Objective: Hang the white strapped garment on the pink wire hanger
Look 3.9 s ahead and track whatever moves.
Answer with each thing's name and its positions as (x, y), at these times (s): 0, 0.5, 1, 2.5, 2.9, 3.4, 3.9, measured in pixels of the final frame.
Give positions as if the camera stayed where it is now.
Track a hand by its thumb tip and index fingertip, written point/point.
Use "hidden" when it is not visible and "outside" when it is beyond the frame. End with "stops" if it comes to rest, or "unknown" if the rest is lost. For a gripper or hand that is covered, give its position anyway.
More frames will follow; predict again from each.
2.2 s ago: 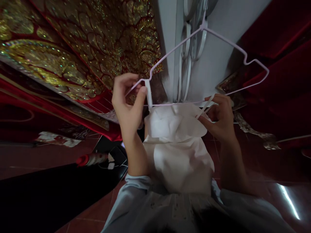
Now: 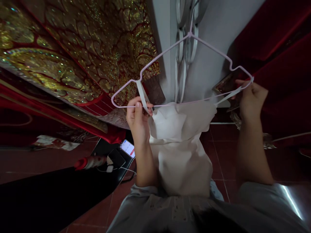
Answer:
pink wire hanger: (186, 72) (186, 73) (185, 73) (183, 72) (184, 73) (184, 72) (193, 72)
left hand: (140, 100)/(141, 101) (139, 101)/(142, 102) (139, 101)/(143, 102) (134, 99)/(140, 103) (136, 101)/(142, 105) (136, 101)/(141, 106) (136, 108)/(130, 101)
right hand: (244, 82)/(234, 83) (259, 75)/(242, 77) (238, 55)/(227, 59) (185, 116)/(185, 104) (207, 105)/(209, 108) (260, 84)/(268, 71) (195, 110)/(197, 97)

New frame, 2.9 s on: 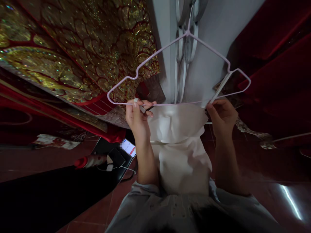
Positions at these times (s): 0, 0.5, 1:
pink wire hanger: (184, 72) (184, 71) (193, 71)
left hand: (136, 100)/(141, 105) (135, 101)/(141, 106) (136, 107)/(129, 101)
right hand: (207, 105)/(209, 107) (262, 83)/(270, 70) (194, 110)/(197, 96)

